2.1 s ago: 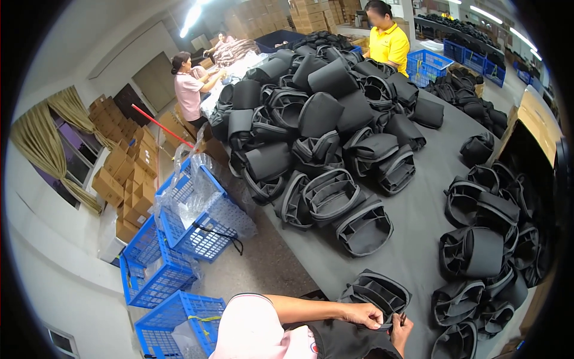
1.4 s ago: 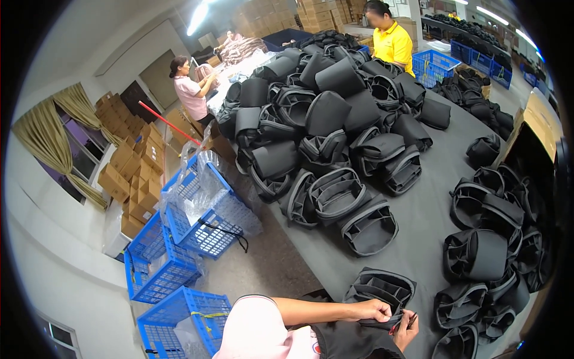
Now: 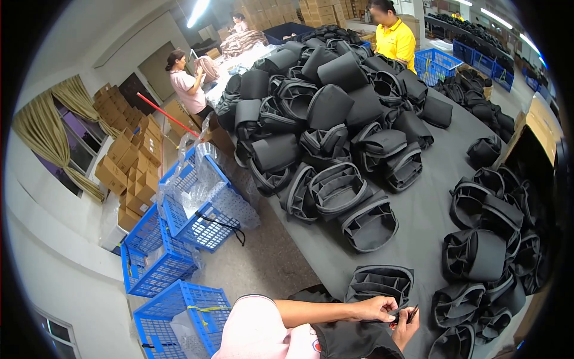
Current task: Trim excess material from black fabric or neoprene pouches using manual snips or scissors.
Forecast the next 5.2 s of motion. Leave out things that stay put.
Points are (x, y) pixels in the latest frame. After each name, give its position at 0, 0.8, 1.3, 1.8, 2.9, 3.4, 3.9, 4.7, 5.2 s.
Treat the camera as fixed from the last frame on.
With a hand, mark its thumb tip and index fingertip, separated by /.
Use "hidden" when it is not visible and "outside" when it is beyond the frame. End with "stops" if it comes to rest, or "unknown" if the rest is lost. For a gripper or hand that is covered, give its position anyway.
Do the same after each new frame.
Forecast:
black fabric pouch: (380, 291) (388, 282) (388, 284) (386, 291) (391, 295) (390, 296) (391, 296) (394, 294) (386, 295)
small black thread snips: (413, 314) (403, 322) (399, 318) (397, 319) (402, 319) (400, 319) (402, 318) (406, 315) (412, 316)
left hand: (394, 320)/(394, 314) (389, 317)/(392, 307) (390, 319)/(391, 309) (383, 304)/(379, 309) (385, 311)/(389, 313) stops
right hand: (403, 310)/(404, 314) (397, 323)/(408, 316) (397, 324)/(405, 315) (392, 322)/(399, 315) (401, 322)/(409, 316) (397, 323)/(406, 316) (399, 321)/(408, 314) (403, 318)/(410, 312) (405, 319)/(412, 314)

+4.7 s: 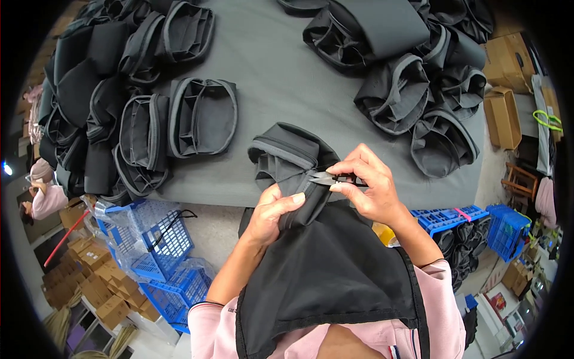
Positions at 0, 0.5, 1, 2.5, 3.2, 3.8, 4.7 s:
black fabric pouch: (292, 169) (288, 174) (283, 169) (277, 167) stops
small black thread snips: (334, 180) (343, 170) (348, 160) (331, 129) (340, 181) (331, 170) (337, 158)
left hand: (302, 196)/(313, 185) (308, 192)/(317, 184) (311, 178)/(303, 193) (323, 155)/(308, 155) (316, 145)/(302, 157) (314, 145)/(303, 155) (308, 174)/(298, 170)
right hand: (333, 186)/(334, 172) (340, 179)/(342, 168) (337, 165)/(341, 168) (319, 135)/(320, 142) (330, 185)/(336, 170) (331, 175)/(334, 164) (324, 164)/(323, 164)

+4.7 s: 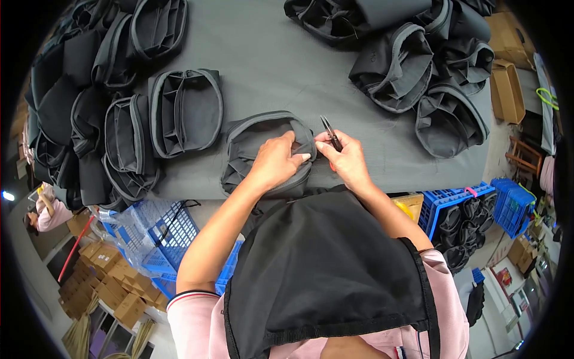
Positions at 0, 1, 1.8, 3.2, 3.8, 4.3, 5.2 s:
black fabric pouch: (267, 154) (280, 159) (279, 158) (282, 166) (282, 169) (281, 170) (282, 165)
small black thread snips: (332, 136) (321, 152) (330, 128) (338, 147) (341, 158) (325, 178) (327, 150)
left hand: (301, 155)/(290, 152) (307, 146)/(299, 143) (310, 148)/(297, 147) (316, 166)/(313, 147) (304, 153)/(307, 145) (299, 151)/(305, 141) (313, 170)/(311, 159)
right hand: (319, 144)/(316, 143) (339, 160)/(334, 156) (309, 137)/(320, 126) (334, 154)/(334, 141) (337, 165)/(339, 149) (324, 184)/(325, 167) (330, 157)/(327, 144)

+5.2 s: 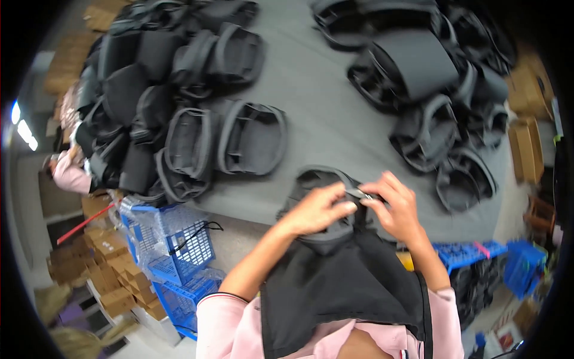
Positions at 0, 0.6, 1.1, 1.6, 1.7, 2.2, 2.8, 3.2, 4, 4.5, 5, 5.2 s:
black fabric pouch: (321, 205) (214, 58) (204, 16) (204, 16) (204, 16) (204, 16) (204, 16) (204, 16) (204, 16) hidden hidden hidden
black fabric pouch: (413, 66) (413, 66) (413, 66) (402, 58) (399, 60) (340, 166) (330, 193) (347, 148) (305, 170) stops
small black thread snips: (366, 195) (395, 200) (446, 132) (429, 166) (418, 170) (421, 186) (366, 154) (410, 156) (353, 184) (370, 194) (358, 189) (369, 190)
left hand: (352, 209)/(351, 201) (149, 69)/(149, 59) (359, 119)/(357, 101) (396, 48)/(343, 36) (396, 52)/(357, 30) (293, 198)/(304, 188) (322, 162)/(345, 174) (362, 185)/(356, 161) (340, 171)/(329, 170) stops
right hand: (367, 200)/(368, 190) (385, 200)/(389, 190) (430, 126)/(431, 128) (416, 159)/(415, 162) (406, 166)/(406, 168) (407, 180)/(402, 179) (357, 157)/(360, 156) (395, 150)/(391, 153) (347, 182)/(347, 181) (361, 199)/(367, 185) (361, 192)/(362, 185) (362, 191)/(363, 183)

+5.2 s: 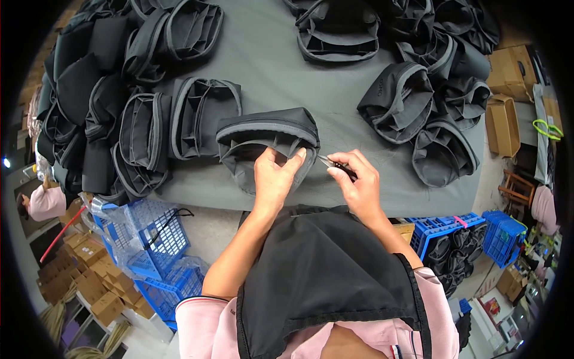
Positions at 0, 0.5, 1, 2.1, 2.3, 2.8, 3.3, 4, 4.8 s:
black fabric pouch: (267, 149) (272, 146) (275, 147) (281, 168) (282, 169) (281, 169) (283, 168) (287, 180) (288, 180)
small black thread snips: (338, 167) (322, 181) (334, 172) (342, 179) (337, 193) stops
left hand: (301, 149)/(296, 147) (309, 147)/(298, 152) (310, 154)/(304, 152) (313, 204)/(312, 193) (315, 203)/(312, 192) (314, 204)/(310, 191) (315, 208)/(309, 195) (303, 200)/(281, 211) (302, 202)/(281, 214)
right hand: (331, 169)/(332, 159) (320, 186)/(322, 174) (321, 180)/(322, 165) (331, 187)/(336, 172) (335, 198)/(339, 184) (334, 200)/(336, 187) (334, 200)/(335, 189) (332, 199)/(333, 186) (331, 199)/(331, 185)

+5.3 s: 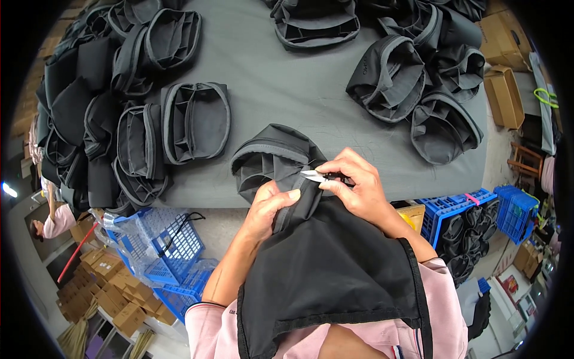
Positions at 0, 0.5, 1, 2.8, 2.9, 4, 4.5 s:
black fabric pouch: (280, 171) (276, 149) (272, 151) (273, 152) (273, 151) (273, 133) (276, 134)
small black thread snips: (326, 177) (327, 148) (325, 130) (338, 162) (340, 161) (336, 125) (331, 135)
left hand: (295, 189)/(293, 203) (267, 126)/(282, 124) (323, 139)/(312, 139) (320, 129)/(307, 141) (320, 128)/(306, 141) (305, 128)/(298, 125) (308, 123)/(300, 122)
right hand: (326, 182)/(323, 169) (308, 153)/(322, 140) (311, 133)/(313, 129) (328, 166)/(333, 154) (328, 166)/(333, 154) (322, 136)/(321, 130) (336, 142)/(335, 129)

